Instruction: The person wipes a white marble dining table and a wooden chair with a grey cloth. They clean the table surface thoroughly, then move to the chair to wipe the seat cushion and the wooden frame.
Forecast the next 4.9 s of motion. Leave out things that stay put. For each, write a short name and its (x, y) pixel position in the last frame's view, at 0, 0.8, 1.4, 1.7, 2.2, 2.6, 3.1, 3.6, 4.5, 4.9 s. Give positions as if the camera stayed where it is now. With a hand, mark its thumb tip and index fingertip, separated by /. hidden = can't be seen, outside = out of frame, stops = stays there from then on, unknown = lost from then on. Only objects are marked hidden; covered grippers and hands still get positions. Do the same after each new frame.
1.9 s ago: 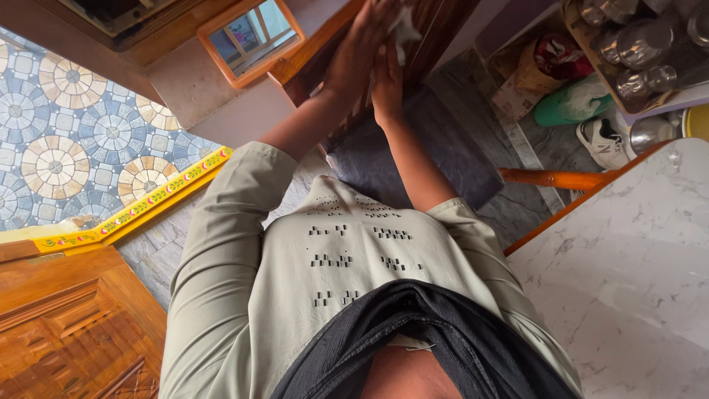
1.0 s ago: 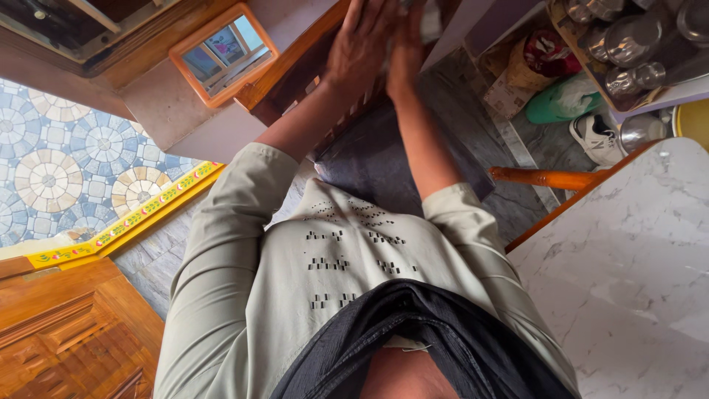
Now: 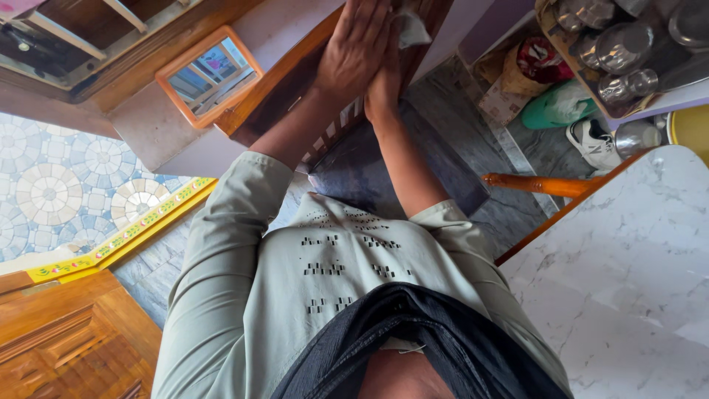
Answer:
grey cleaning cloth: (411, 29) outside outside (413, 16) (428, 11) (425, 22) (409, 73) (458, 7) (372, 43) (332, 53)
left hand: (379, 46)/(387, 11) (380, 25)/outside (388, 19)/outside (386, 7)/outside (381, 1)/outside (389, 2)/outside (382, 1)/outside outside (349, 98)/(347, 65) (280, 102)/(271, 77)
right hand: (388, 40)/(391, 17) (388, 28)/(406, 0) (397, 5)/outside (349, 53)/(377, 25) (408, 22)/(427, 4) (405, 33)/(401, 13) (407, 62)/(400, 54) (413, 16)/(431, 7) (375, 80)/(359, 47) (303, 97)/(321, 57)

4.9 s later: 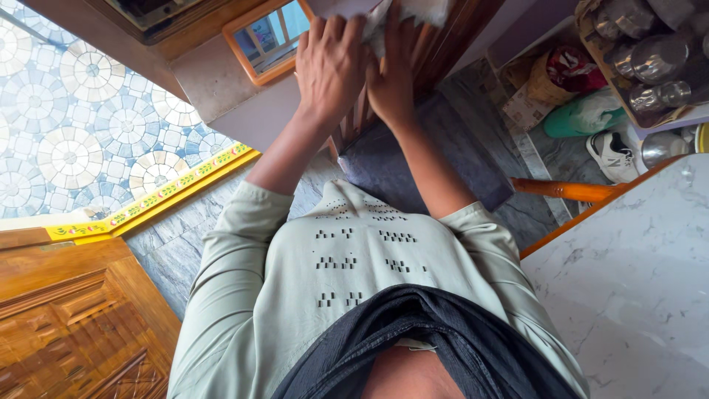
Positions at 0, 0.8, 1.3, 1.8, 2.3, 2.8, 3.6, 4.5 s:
grey cleaning cloth: (408, 13) (319, 81) (327, 126) (316, 112) (331, 129) (326, 126) (315, 265) (306, 100)
left hand: (362, 49)/(361, 21) (304, 99)/(287, 71) (313, 134)/(310, 127) (313, 123)/(311, 113) (318, 137)/(304, 106) (325, 137)/(315, 116) (291, 267)/(310, 239) (297, 95)/(288, 68)
right hand: (370, 57)/(397, 17) (324, 96)/(334, 87) (327, 130)/(335, 126) (318, 120)/(330, 104) (327, 144)/(337, 127) (326, 147)/(332, 118) (336, 241)/(339, 235) (327, 123)/(339, 98)

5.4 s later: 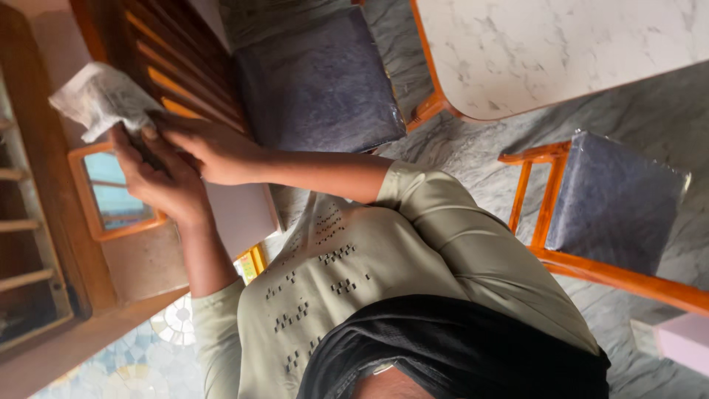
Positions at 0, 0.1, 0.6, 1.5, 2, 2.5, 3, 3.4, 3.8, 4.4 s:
grey cleaning cloth: (105, 100) (123, 102) (149, 133) (145, 119) (141, 109) (157, 126) (161, 135) (146, 152) (185, 149) (183, 156)
left hand: (148, 136)/(119, 129) (153, 135)/(123, 125) (165, 164)/(126, 158) (159, 149)/(115, 135) (154, 139)/(105, 122) (172, 167)/(131, 150) (202, 172)/(166, 163) (192, 174)/(139, 164) (208, 170)/(172, 161) (191, 167)/(172, 161)
right hand: (182, 162)/(154, 128) (186, 165)/(158, 132) (178, 167)/(168, 146) (170, 163)/(154, 142) (163, 143)/(151, 124) (156, 163)/(162, 154) (190, 166)/(187, 137) (177, 167)/(165, 129) (201, 166)/(200, 160) (179, 166)/(175, 155)

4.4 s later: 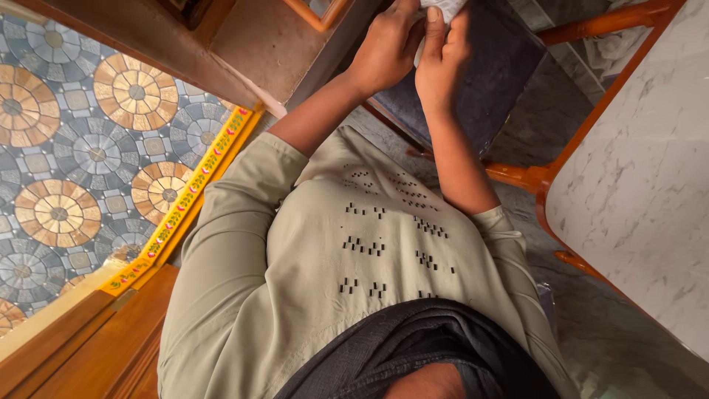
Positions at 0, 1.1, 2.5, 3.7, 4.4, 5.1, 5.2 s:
grey cleaning cloth: (441, 11) hidden (458, 147) (430, 128) (447, 143) (401, 106) (400, 105)
left hand: (424, 25)/(426, 2) (417, 33)/(412, 34) (443, 143)/(445, 132) (428, 122)/(433, 117) (439, 150)/(450, 141) (388, 114)/(394, 103) (389, 116)/(393, 103)
right hand: (434, 16)/(438, 2) (431, 30)/(430, 30) (478, 147)/(480, 143) (434, 111)/(442, 104) (444, 149)/(457, 140) (395, 110)/(403, 96) (395, 110)/(402, 97)

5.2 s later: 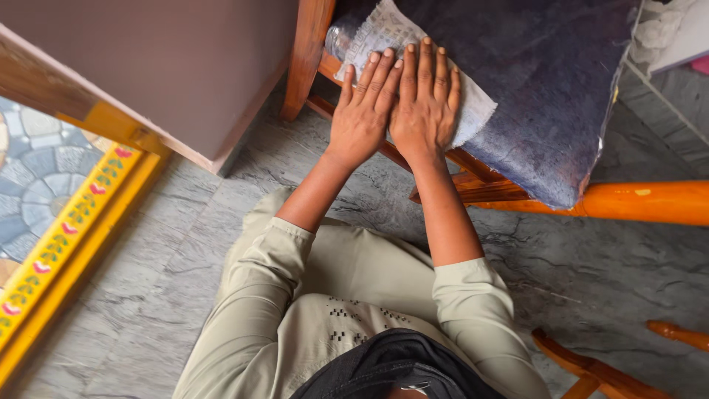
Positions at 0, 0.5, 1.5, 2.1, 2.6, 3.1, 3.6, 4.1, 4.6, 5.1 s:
grey cleaning cloth: (412, 69) (423, 132) (416, 133) (421, 135) (466, 166) (443, 190) (382, 143) (375, 144) (397, 164) (432, 111)
left hand: (387, 101)/(395, 63) (398, 153)/(410, 127) (413, 169)/(421, 138) (406, 153)/(413, 121) (461, 200)/(475, 169) (460, 202)/(472, 185) (343, 182)/(334, 155) (310, 187)/(286, 150) (393, 174)/(388, 138) (393, 97)/(413, 55)
right hand: (401, 86)/(415, 47) (418, 142)/(422, 124) (435, 157)/(432, 140) (425, 154)/(424, 137) (476, 183)/(479, 167) (437, 198)/(448, 184) (387, 164)/(388, 137) (404, 169)/(387, 140) (434, 180)/(429, 163) (417, 150)/(460, 106)

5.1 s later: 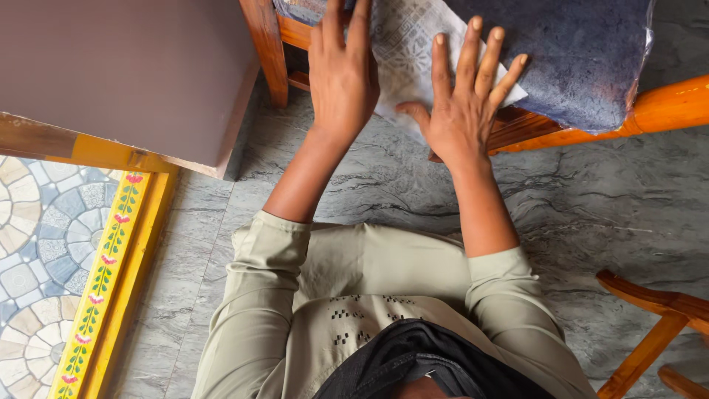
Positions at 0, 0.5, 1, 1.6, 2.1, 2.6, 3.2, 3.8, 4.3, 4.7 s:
grey cleaning cloth: (415, 55) (400, 36) (301, 30) (275, 63) (272, 58) (295, 80) (360, 90) (375, 107) (442, 121) (415, 113)
left hand: (365, 51)/outside (393, 77)/(419, 39) (298, 55)/(271, 13) (304, 97)/(266, 62) (298, 83)/(272, 45) (332, 94)/(316, 82) (364, 109)/(352, 77) (364, 125)/(371, 96) (418, 144)/(432, 125) (400, 125)/(410, 108)
right hand: (411, 107)/(448, 40) (422, 72)/(431, 36) (306, 45)/(287, 14) (304, 82)/(276, 59) (296, 78)/(298, 53) (319, 113)/(314, 80) (393, 112)/(393, 104) (381, 142)/(378, 104) (438, 149)/(442, 122) (420, 142)/(411, 125)

